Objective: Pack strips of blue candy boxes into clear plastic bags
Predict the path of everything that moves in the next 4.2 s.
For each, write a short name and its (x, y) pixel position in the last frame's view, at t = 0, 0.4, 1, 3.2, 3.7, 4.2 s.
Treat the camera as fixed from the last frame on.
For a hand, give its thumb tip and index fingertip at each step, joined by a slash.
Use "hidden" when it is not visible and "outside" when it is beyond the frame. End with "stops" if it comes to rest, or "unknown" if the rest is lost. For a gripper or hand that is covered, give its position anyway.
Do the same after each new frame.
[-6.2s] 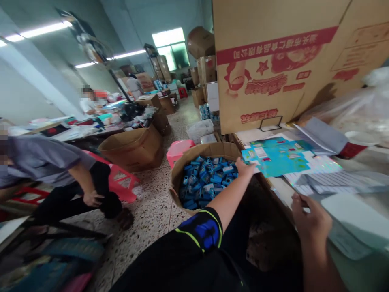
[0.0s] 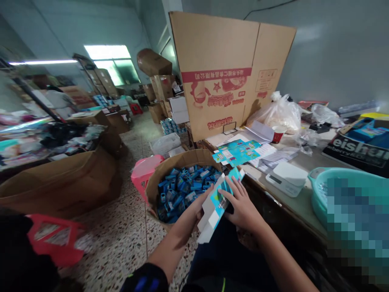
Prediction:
turquoise printed candy carton: (219, 203) (223, 211) (241, 225) (223, 186) (225, 215) (226, 217)
right hand: (226, 207)/(217, 191) (229, 207)/(228, 187) (252, 207)/(245, 205) (236, 215)/(240, 224) (246, 235)/(240, 231) (238, 238)/(234, 231)

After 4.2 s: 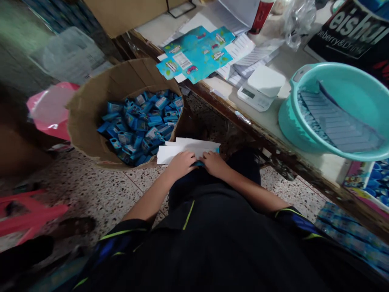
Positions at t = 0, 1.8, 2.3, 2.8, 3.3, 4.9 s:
turquoise printed candy carton: (190, 151) (204, 150) (201, 160) (197, 162) (196, 159) (198, 168)
right hand: (203, 164)/(199, 160) (205, 170)/(210, 132) (196, 167)/(194, 160) (195, 174)/(197, 171) (196, 169)/(193, 168) (204, 141)/(197, 150)

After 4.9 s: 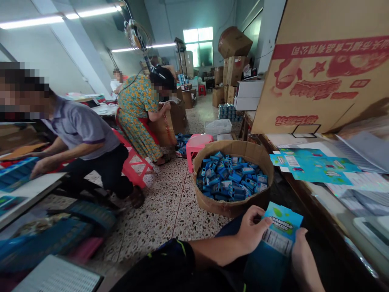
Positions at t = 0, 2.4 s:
turquoise printed candy carton: (275, 243) (336, 187)
right hand: (296, 224)/(276, 226) (327, 252)/(320, 253)

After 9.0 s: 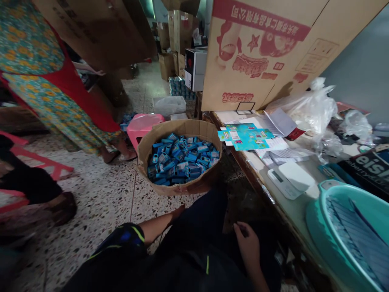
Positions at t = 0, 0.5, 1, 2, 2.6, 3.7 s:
black charging cable: hidden hidden hidden (165, 221) (172, 219) (174, 220)
right hand: (235, 224)/(236, 225) (237, 219)/(238, 221) (239, 220)/(240, 220) (215, 208)/(209, 189) (213, 213)/(208, 195) (219, 203)/(209, 198)

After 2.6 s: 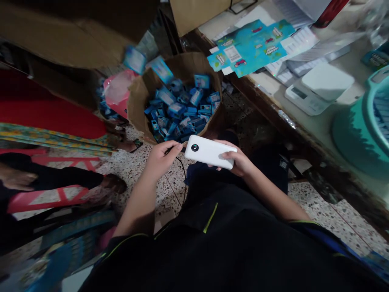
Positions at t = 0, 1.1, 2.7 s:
large cardboard sheet with red print: (198, 12) (198, 12) outside
left hand: (181, 146)/(182, 150) (191, 140)/(183, 152) (248, 77)/(270, 30)
right hand: (222, 157)/(212, 142) (226, 146)/(214, 145) (305, 100)/(308, 84)

